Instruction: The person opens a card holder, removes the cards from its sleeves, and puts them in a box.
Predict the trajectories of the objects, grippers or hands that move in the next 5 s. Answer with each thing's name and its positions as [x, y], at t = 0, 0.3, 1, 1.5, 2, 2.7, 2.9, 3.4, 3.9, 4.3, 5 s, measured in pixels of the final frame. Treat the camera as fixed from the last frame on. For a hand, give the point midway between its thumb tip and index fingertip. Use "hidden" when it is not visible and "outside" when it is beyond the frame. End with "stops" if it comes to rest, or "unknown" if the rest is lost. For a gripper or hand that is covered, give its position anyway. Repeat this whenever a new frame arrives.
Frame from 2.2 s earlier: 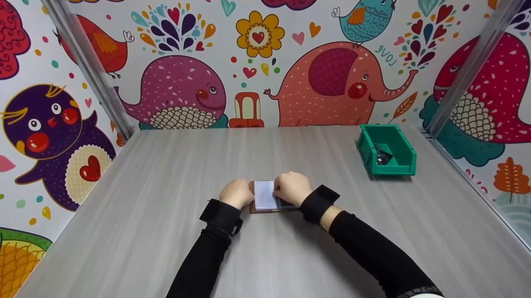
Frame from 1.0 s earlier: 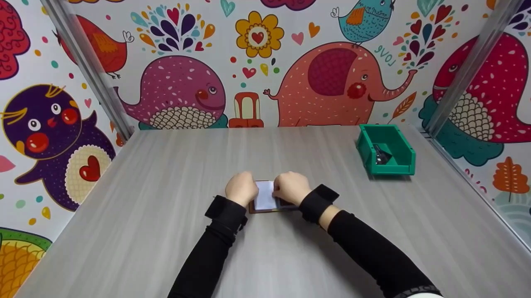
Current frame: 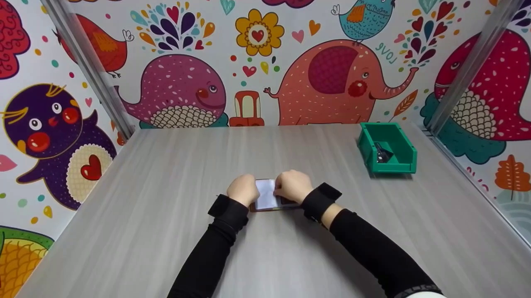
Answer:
black VIP card: [285, 201] [285, 201] [285, 201] [285, 201] [285, 201] [285, 201] [285, 201] [285, 201] [285, 201] [285, 201] [291, 191]
left hand: [253, 194] [253, 194] [253, 194] [253, 194] [253, 194] [253, 193] [253, 194] [253, 194] [263, 192] [271, 195] [278, 198]
right hand: [275, 197] [275, 196] [286, 185] [299, 184] [302, 185] [298, 186] stops

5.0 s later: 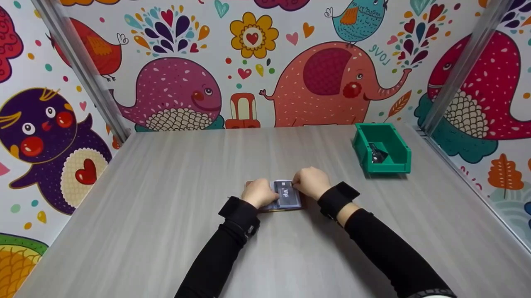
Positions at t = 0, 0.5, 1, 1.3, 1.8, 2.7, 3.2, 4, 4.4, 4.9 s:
black VIP card: [285, 193] [285, 193] [285, 193] [282, 193] [276, 194] [269, 193] [266, 188] [271, 176] [275, 174] [280, 175]
left hand: [274, 199] [274, 200] [273, 199] [271, 199] [265, 202] [257, 200] [252, 197] [259, 189] [264, 188] [269, 189]

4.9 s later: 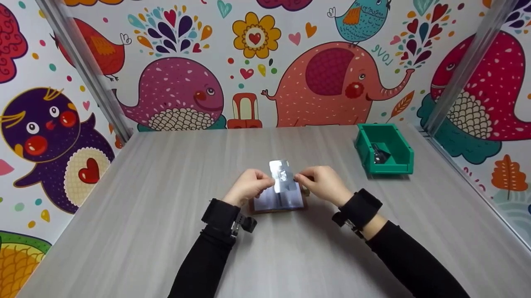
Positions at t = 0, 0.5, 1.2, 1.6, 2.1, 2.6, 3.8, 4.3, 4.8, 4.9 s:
black VIP card: [282, 175] [286, 178] [289, 175] [310, 167] [343, 157] [382, 148] [381, 156] [381, 156] hidden hidden
left hand: [271, 189] [274, 191] [277, 189] [259, 189] [249, 200] stops
right hand: [296, 185] [295, 189] [300, 185] [319, 177] [351, 167] [390, 158] [402, 151] [390, 151] [357, 151] [351, 154]

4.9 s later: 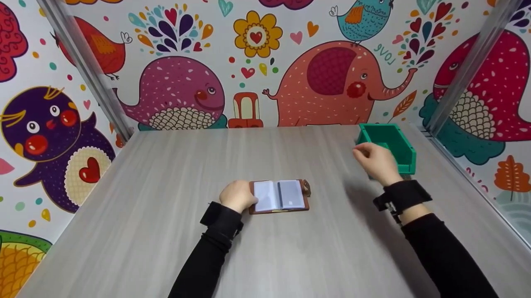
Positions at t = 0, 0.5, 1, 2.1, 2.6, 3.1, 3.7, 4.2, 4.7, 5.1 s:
right hand: [353, 154] [321, 169] [303, 186] [298, 188] [297, 187] [297, 188] [294, 191] [286, 193] [281, 194] [291, 193]

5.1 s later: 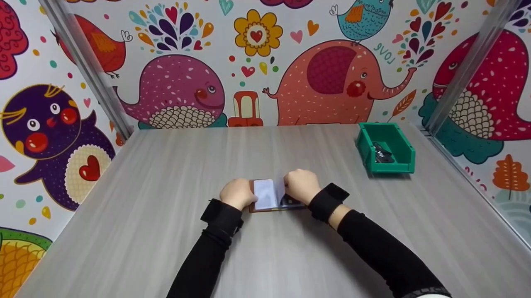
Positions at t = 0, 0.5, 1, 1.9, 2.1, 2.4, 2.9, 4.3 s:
left hand: [251, 199] [251, 196] [254, 188] [254, 197] stops

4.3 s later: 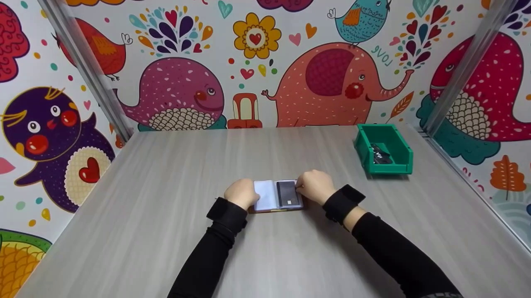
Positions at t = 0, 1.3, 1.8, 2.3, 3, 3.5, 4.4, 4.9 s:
plain black chip card: [288, 194] [288, 194] [288, 194] [288, 193] [289, 193] [288, 193] [273, 192] [272, 188]
left hand: [254, 197] [266, 194] [274, 197] [275, 198] [276, 198] [274, 197] [259, 198] [257, 195]

